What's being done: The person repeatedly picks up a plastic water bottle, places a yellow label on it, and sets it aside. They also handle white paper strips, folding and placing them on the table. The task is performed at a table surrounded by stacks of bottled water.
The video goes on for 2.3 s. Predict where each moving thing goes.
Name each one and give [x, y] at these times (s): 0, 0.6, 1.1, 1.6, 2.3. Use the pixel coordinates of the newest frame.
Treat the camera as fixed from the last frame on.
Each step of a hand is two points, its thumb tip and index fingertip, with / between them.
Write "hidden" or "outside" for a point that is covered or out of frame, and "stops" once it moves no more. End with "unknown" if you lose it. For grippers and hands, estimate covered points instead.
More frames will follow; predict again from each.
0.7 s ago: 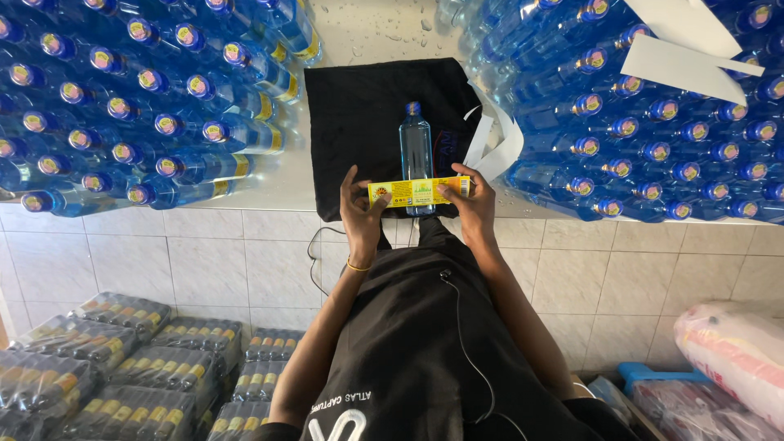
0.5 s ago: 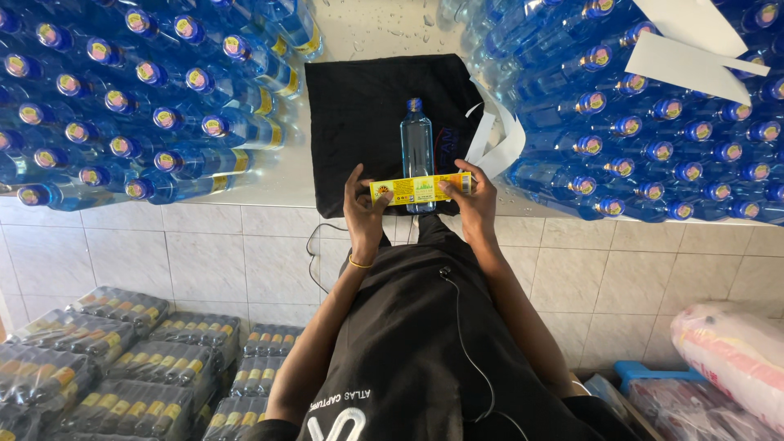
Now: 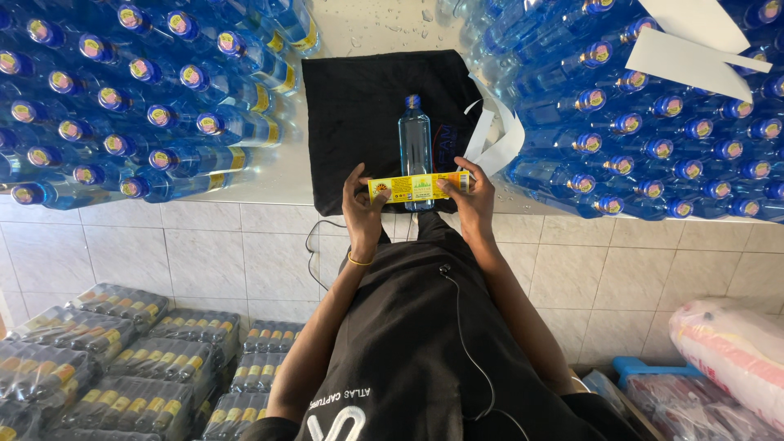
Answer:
clear plastic water bottle with blue cap: [415, 151] [415, 151] [415, 151] [417, 150] [387, 194]
yellow label: [419, 187] [419, 188] [422, 186] [424, 183] [420, 251]
left hand: [390, 198]/[362, 170] [390, 197]/[362, 170] [403, 191]/[381, 163] [403, 191]/[373, 165] [334, 197]/[358, 88]
right hand: [440, 187]/[458, 164] [439, 187]/[459, 163] [427, 195]/[471, 163] [415, 206]/[475, 169] [464, 266]/[442, 179]

